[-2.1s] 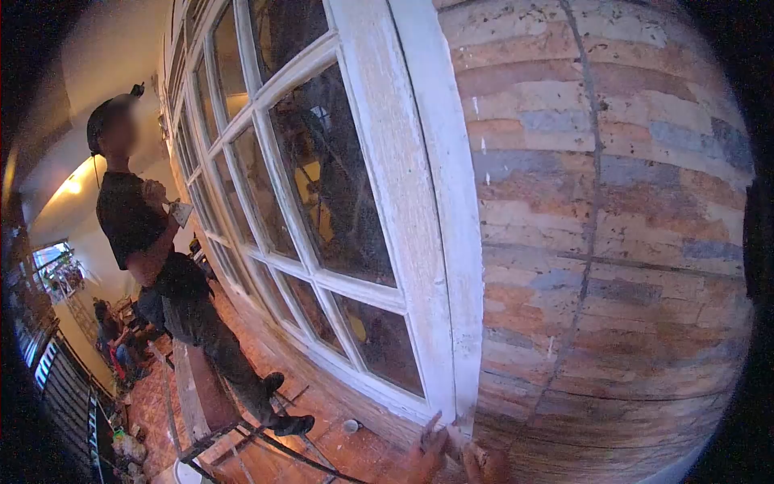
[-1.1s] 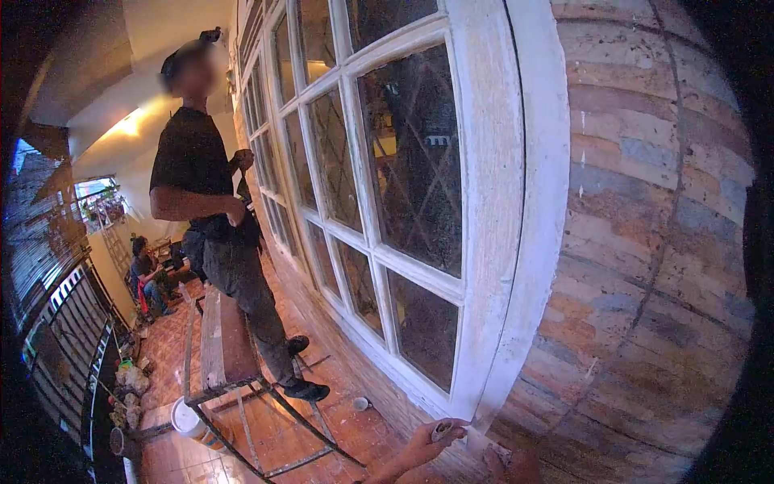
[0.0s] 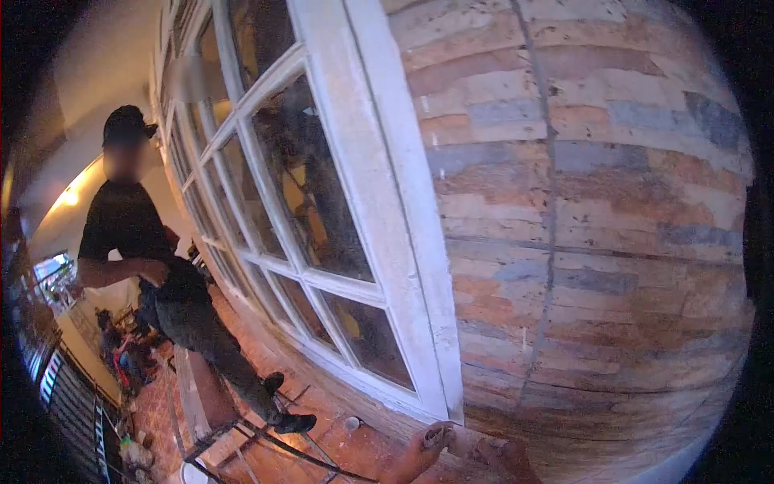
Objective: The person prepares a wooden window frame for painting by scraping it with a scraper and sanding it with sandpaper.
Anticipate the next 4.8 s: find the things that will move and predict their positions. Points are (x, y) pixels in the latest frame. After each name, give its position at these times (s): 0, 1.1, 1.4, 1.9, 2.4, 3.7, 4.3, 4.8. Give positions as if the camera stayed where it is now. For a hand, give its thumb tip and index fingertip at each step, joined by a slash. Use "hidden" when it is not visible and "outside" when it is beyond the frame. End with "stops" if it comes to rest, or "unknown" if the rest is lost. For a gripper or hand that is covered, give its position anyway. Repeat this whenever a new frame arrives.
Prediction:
flat paint-stained scraper blade: (467, 443) (440, 435) (438, 443) (425, 429) (401, 368) (399, 292) stops
rolled piece of sandpaper: (433, 436) (412, 424) (395, 427) (375, 419) (329, 376) (272, 355) (268, 355) (264, 353)
left hand: (451, 435)/(452, 427) (423, 426)/(421, 418) (414, 426)/(413, 420) (395, 417)/(397, 413) (351, 381)/(351, 370) (291, 365)/(290, 360) (284, 368)/(286, 362) (287, 369)/(292, 365)
right hand: (476, 439)/(476, 433) (442, 436)/(436, 433) (440, 442)/(434, 440) (427, 436)/(423, 423) (389, 384)/(418, 328) (396, 307)/(413, 291) (395, 306)/(411, 284) (396, 306)/(416, 290)

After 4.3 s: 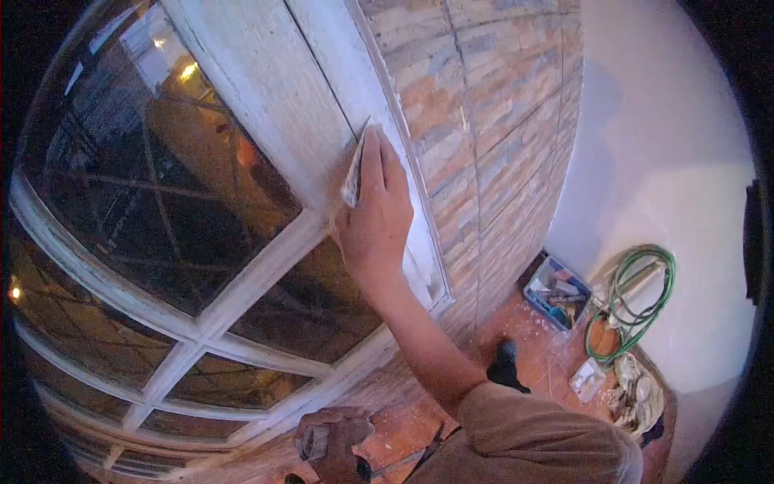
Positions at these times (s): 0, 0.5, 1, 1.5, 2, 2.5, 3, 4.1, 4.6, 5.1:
flat paint-stained scraper blade: (354, 173) (357, 168) (353, 166) (348, 160) (347, 161) (346, 156) (350, 164) (361, 177) stops
rolled piece of sandpaper: (314, 440) (305, 448) (327, 436) (325, 430) (323, 431) (327, 431) (325, 431) (338, 434) (342, 446) hidden
left hand: (345, 419)/(333, 415) (343, 420)/(337, 411) (354, 419)/(355, 403) (352, 415)/(353, 406) (353, 418)/(353, 405) (352, 414)/(351, 406) (354, 416)/(353, 411) (373, 415)/(375, 413) (378, 432)/(377, 426) unknown
right hand: (361, 186)/(381, 122) (359, 189)/(386, 127) (364, 184)/(386, 124) (363, 184)/(377, 116) (361, 187)/(373, 115) (357, 179)/(372, 113) (365, 183)/(374, 127) (375, 191)/(380, 134) (379, 209)/(383, 140) (375, 203)/(381, 135)

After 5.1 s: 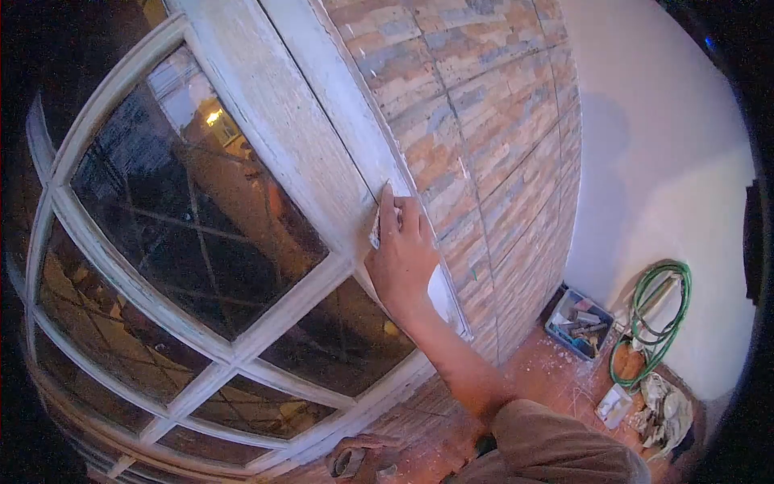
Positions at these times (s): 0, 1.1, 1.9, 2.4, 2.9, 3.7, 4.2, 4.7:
flat paint-stained scraper blade: (377, 225) (362, 215) (369, 218) (363, 216) (356, 215) (360, 195) (357, 186) (358, 201)
right hand: (389, 245)/(390, 189) (371, 239)/(373, 175) (373, 238)/(373, 179) (371, 233)/(370, 172) (367, 230)/(368, 172) (369, 216)/(379, 155) (372, 203)/(379, 149) (374, 213)/(380, 161)

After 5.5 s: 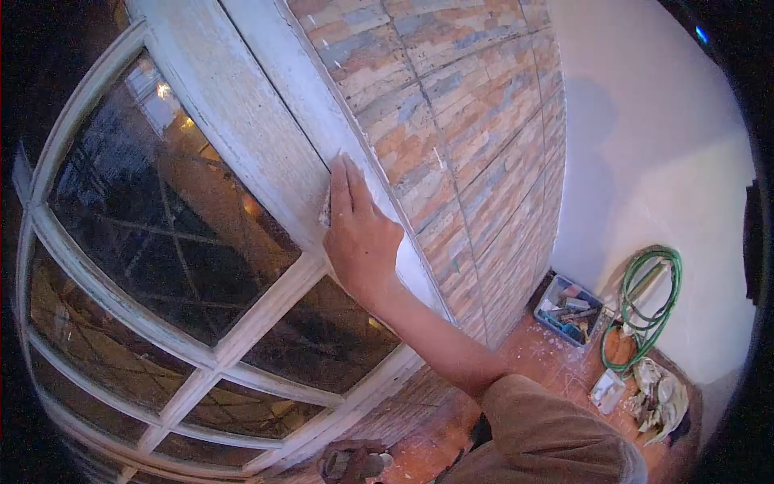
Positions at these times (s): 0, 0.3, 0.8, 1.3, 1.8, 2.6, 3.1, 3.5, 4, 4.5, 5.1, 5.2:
flat paint-stained scraper blade: (328, 206) (334, 214) (343, 220) (343, 212) (344, 212) (394, 224) (380, 218) (366, 193) (371, 183) (375, 181) (369, 177) (375, 180)
rolled piece of sandpaper: (339, 462) (343, 466) (335, 471) (340, 467) (347, 464) (333, 350) (329, 260) (347, 249) (349, 244) (355, 240) stops
left hand: (352, 457)/(358, 445) (353, 452)/(361, 442) (352, 458)/(358, 450) (360, 454)/(364, 447) (365, 450)/(372, 444) (361, 350)/(355, 343) (342, 232)/(334, 231) (349, 222)/(340, 222) (354, 214)/(351, 218) (362, 209)/(356, 213) stops
right hand: (344, 207)/(343, 158) (347, 225)/(347, 167) (353, 236)/(363, 174) (357, 232)/(362, 173) (358, 228)/(358, 171) (410, 207)/(402, 205) (405, 212)/(396, 210) (390, 189)/(383, 192) (387, 172)/(385, 176) (390, 171)/(387, 174) (387, 164)/(383, 168) (388, 166)/(385, 168)

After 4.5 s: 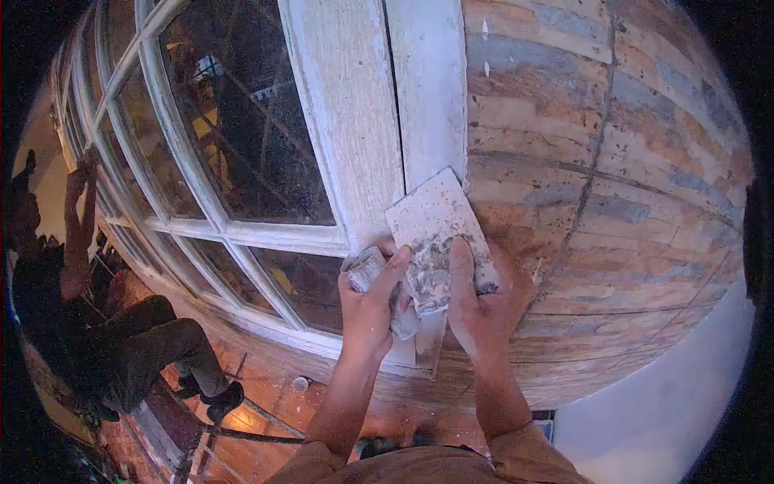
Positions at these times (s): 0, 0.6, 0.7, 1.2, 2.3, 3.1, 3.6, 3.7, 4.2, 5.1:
flat paint-stained scraper blade: (440, 238) (438, 230) (440, 238) (436, 231) (427, 232) (428, 231) (427, 240) (425, 233) (425, 240) (421, 237)
rolled piece of sandpaper: (366, 271) (366, 266) (367, 272) (362, 268) (352, 269) (353, 266) (356, 271) (355, 264) (356, 274) (348, 271)
left hand: (403, 250)/(398, 247) (402, 245)/(395, 243) (403, 246)/(395, 244) (402, 246)/(394, 242) (388, 248)/(383, 245) (390, 243)/(382, 241) (391, 248)/(384, 246) (391, 245)/(383, 242) (388, 249)/(382, 245) (380, 249)/(372, 243)
right hand: (457, 248)/(457, 245) (458, 239)/(458, 235) (458, 242)/(459, 237) (456, 242)/(457, 243) (445, 243)/(446, 238) (444, 241)/(446, 239) (445, 247)/(445, 247) (443, 243)/(445, 241) (442, 243)/(441, 240) (435, 245)/(436, 242)

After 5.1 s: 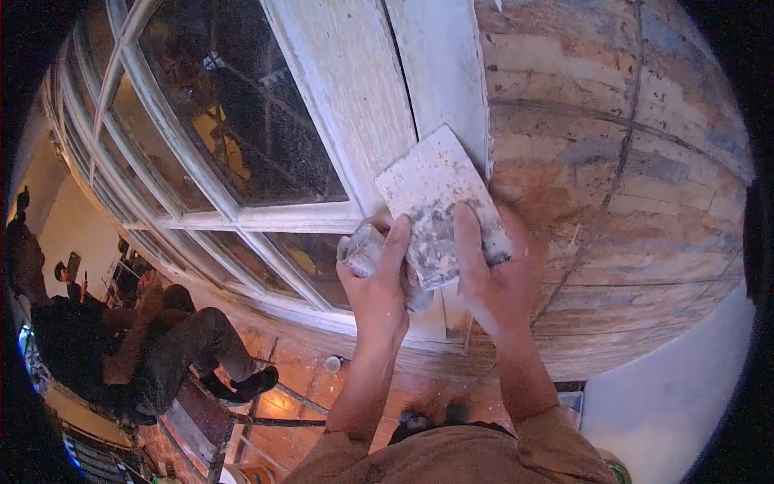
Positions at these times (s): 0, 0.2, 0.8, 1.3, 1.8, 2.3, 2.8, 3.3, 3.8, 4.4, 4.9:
flat paint-stained scraper blade: (441, 206) (435, 196) (432, 183) (434, 197) (431, 198) (428, 195) (413, 302) (439, 343) (442, 371) (429, 385) (422, 364)
rolled piece of sandpaper: (363, 250) (354, 242) (347, 222) (350, 230) (348, 236) (359, 222) (372, 326) (363, 361) (355, 371) (339, 396) (264, 363)
left hand: (396, 222)/(388, 216) (394, 217)/(383, 211) (388, 195)/(382, 195) (389, 204)/(375, 200) (388, 207)/(375, 203) (392, 208)/(380, 195) (392, 314)/(393, 308) (376, 349)/(379, 345) (367, 358)/(370, 354) (348, 385)/(351, 380) (273, 344)/(272, 338)
right hand: (459, 214)/(459, 211) (454, 207)/(456, 202) (452, 204)/(450, 199) (454, 207)/(448, 201) (452, 205)/(448, 204) (425, 224)/(429, 198) (428, 331)/(436, 298) (420, 315)/(423, 289) (412, 331)/(415, 307) (404, 348)/(405, 325) (397, 335)/(398, 317)

